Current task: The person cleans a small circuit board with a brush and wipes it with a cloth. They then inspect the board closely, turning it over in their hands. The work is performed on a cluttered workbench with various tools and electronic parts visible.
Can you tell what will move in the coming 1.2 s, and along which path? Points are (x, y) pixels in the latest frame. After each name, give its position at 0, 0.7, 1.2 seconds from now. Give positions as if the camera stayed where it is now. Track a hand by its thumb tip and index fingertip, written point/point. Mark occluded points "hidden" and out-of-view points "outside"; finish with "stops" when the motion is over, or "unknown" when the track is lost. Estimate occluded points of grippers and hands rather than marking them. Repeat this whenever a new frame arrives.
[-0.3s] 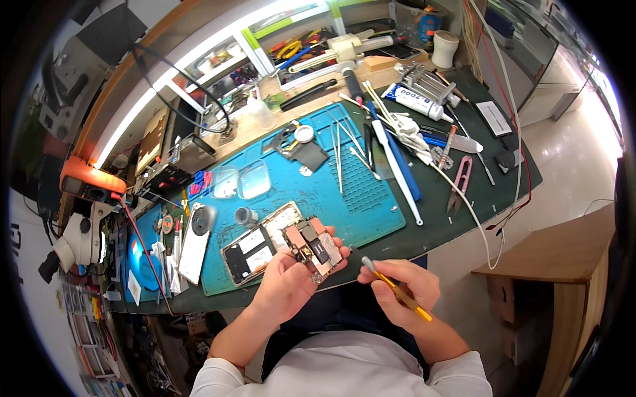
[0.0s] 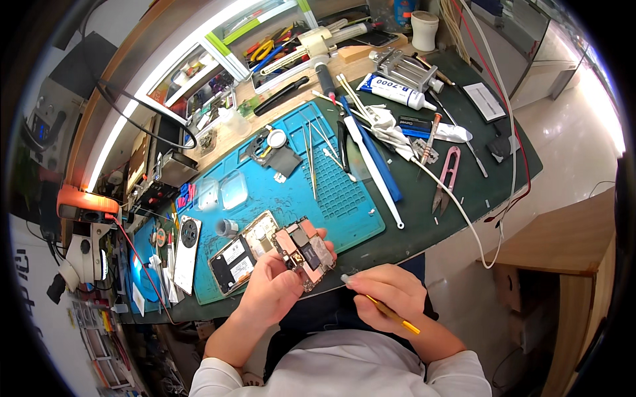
small phone circuit board: (304, 252) (307, 252) (278, 278)
yellow-handled brush: (381, 305) (396, 294) (346, 196)
left hand: (290, 273)/(307, 224) (291, 274)/(308, 223) (266, 296)/(292, 250)
right hand: (357, 292)/(356, 280) (371, 285)/(369, 271) (342, 195)/(329, 170)

